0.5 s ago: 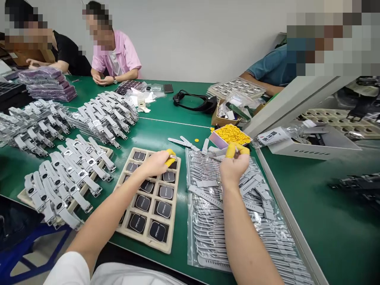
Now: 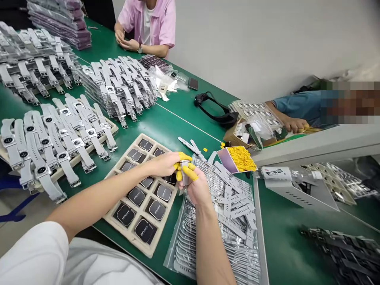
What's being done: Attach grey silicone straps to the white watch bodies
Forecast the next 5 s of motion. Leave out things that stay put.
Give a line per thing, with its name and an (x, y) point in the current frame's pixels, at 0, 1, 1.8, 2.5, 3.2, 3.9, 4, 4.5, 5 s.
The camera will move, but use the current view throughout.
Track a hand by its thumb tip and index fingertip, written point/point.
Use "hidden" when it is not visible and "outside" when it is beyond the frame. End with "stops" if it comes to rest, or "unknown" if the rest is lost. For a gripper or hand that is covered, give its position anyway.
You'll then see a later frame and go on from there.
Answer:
white smartwatch body: (183, 163) (181, 164) (183, 163) (178, 153) (183, 161) (184, 163) (183, 163) (182, 167) (181, 167)
grey silicone strap: (185, 177) (185, 189) (186, 188) (187, 175) (188, 172) (188, 171) (187, 172) hidden hidden
left hand: (175, 164)/(191, 163) (180, 168)/(185, 167) (181, 168)/(184, 166) (186, 153)/(180, 152) (178, 163)/(189, 160) (181, 165)/(192, 159) (182, 166)/(191, 160) (180, 168)/(185, 165) (179, 169)/(184, 167)
right hand: (183, 166)/(181, 170) (185, 167)/(187, 176) (187, 165)/(186, 174) (188, 164)/(182, 173) (185, 165)/(182, 170) (188, 164)/(186, 175) (186, 165)/(186, 176) stops

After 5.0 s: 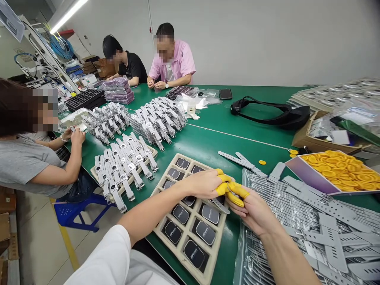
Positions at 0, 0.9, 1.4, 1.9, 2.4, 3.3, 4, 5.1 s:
white smartwatch body: (226, 184) (219, 177) stops
white smartwatch body: (197, 170) hidden hidden (200, 173) (214, 165) (225, 175) (221, 173) (223, 178)
grey silicone strap: (221, 206) (211, 170) (200, 157) stops
grey silicone strap: hidden hidden (254, 169) (275, 176) (238, 186) (234, 187) (237, 197) (230, 185)
left hand: (225, 187)/(231, 184) (198, 164)/(204, 166) (196, 173)/(196, 173) (200, 174)/(197, 172) (210, 169)/(214, 166) (222, 178)/(235, 174) (226, 178)/(228, 173) (214, 178)/(237, 174)
right hand: (225, 185)/(232, 196) (241, 189)/(235, 187) (255, 176)/(258, 167) (292, 175)/(291, 172) (237, 175)/(235, 179) (233, 178)/(232, 185) (232, 176)/(229, 183) (224, 182)/(224, 189)

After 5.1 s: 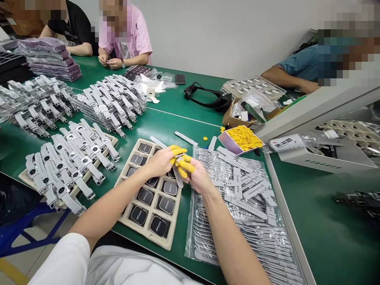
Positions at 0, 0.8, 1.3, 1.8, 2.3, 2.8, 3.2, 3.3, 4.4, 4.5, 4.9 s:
white smartwatch body: (178, 157) (178, 156) (179, 159) (180, 160) (175, 151) (161, 147) (158, 152) stops
white smartwatch body: (145, 148) (145, 148) (145, 148) (145, 148) (145, 148) hidden hidden hidden (147, 148) (150, 143) (178, 148)
grey silicone strap: (178, 177) (178, 175) (178, 176) (179, 178) (167, 163) (157, 152) (151, 144) (138, 134) hidden hidden (148, 137)
grey silicone strap: (212, 144) (212, 144) (212, 144) (212, 144) (212, 144) (212, 144) (209, 142) (206, 142) (203, 143) (207, 142) (215, 151)
left hand: (172, 158)/(188, 152) (174, 158)/(188, 150) (177, 163)/(185, 157) (180, 160)/(189, 157) (171, 151)/(179, 142) (155, 147)/(158, 150) (154, 144)/(153, 146) (155, 144)/(153, 145) (143, 144)/(143, 144) (148, 144)/(147, 143) (178, 150)/(178, 148)
right hand: (178, 161)/(179, 166) (182, 158)/(183, 163) (181, 158)/(185, 165) (182, 159)/(185, 165) (183, 157)/(183, 161) (208, 152)/(212, 144) (208, 152)/(207, 150) (210, 152)/(208, 150) (209, 147)/(210, 148) (213, 148)/(214, 149) (225, 144)/(223, 146)

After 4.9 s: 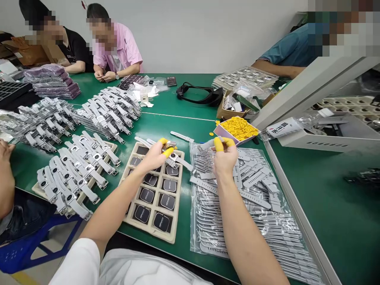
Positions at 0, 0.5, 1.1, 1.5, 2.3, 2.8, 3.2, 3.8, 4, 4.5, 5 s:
white smartwatch body: (170, 146) (173, 151) (173, 152) (173, 152) (173, 150) (173, 153) (173, 152) (171, 151) (171, 151) (172, 151) (166, 155)
grey silicone strap: (207, 145) (177, 154) (178, 153) (177, 156) (178, 157) (178, 158) (178, 158) (177, 161) (177, 160) (177, 160) (176, 163)
left hand: (172, 148)/(172, 146) (170, 156)/(181, 149) (173, 156)/(182, 149) (169, 157)/(183, 149) (171, 155)/(180, 146) (171, 156)/(179, 152) (171, 153)/(179, 151) (171, 151)/(176, 149) (171, 151)/(175, 149) (170, 150)/(174, 148) (166, 146)/(172, 145)
right hand: (216, 137)/(216, 139) (172, 153)/(175, 159) (174, 161)/(180, 167) (171, 155)/(176, 164) (175, 149)/(177, 158) (174, 151)/(177, 160) (175, 151)/(177, 160) (172, 151)/(174, 161) (172, 152)/(174, 161) (173, 153)/(174, 161) (173, 155)/(172, 154)

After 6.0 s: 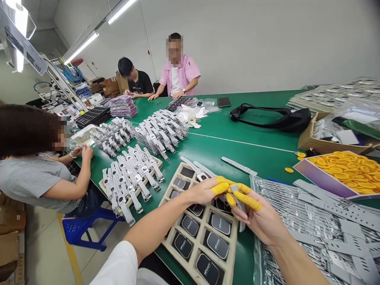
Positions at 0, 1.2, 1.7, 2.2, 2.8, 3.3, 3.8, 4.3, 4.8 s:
white smartwatch body: (230, 188) (228, 187) (226, 186) (232, 192) (228, 189) (228, 191) (226, 187) (239, 202) (235, 196)
grey silicone strap: (240, 203) (244, 201) (240, 203) (242, 206) (243, 209) (243, 208) (238, 206) (242, 221) (238, 216)
left hand: (231, 185)/(239, 190) (226, 176)/(233, 181) (226, 177)/(232, 183) (231, 189)/(247, 191) (226, 192)/(242, 188) (231, 194)/(239, 190) (227, 186)/(233, 183) (245, 208)/(251, 206) (240, 201)/(244, 200)
right hand: (236, 190)/(228, 191) (256, 185)/(241, 197) (228, 192)/(231, 191) (232, 195)/(230, 197) (235, 193)/(232, 193) (234, 192)/(232, 190) (235, 191)/(224, 189) (283, 179)/(283, 178) (277, 182)/(278, 180)

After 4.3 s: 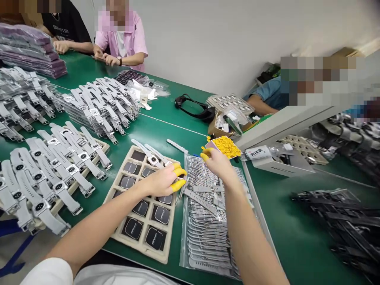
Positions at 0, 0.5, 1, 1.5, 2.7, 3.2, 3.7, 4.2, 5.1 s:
white smartwatch body: (180, 178) (178, 174) (181, 179) (182, 178) (176, 172) (180, 169) (181, 170) (180, 175) (181, 187)
grey silicone strap: (181, 192) (179, 190) (178, 195) (180, 191) (186, 180) (188, 179) (195, 185) (194, 190) (192, 198)
blue plastic pry tool: hidden hidden (201, 155) (212, 173) (196, 180) (197, 180) (208, 175) (234, 183) (220, 184)
left hand: (184, 182)/(186, 179) (181, 178)/(182, 176) (185, 184)/(189, 177) (184, 182)/(190, 173) (168, 174)/(178, 173) (175, 172)/(185, 163) (180, 174)/(183, 168) (180, 179)/(182, 175) (181, 192)/(178, 191)
right hand: (202, 156)/(201, 155) (196, 157)/(196, 156) (209, 147)/(214, 146) (204, 172)/(200, 172) (191, 177)/(187, 183) (195, 176)/(187, 179) (203, 174)/(196, 178) (235, 177)/(217, 183) (199, 181)/(193, 185)

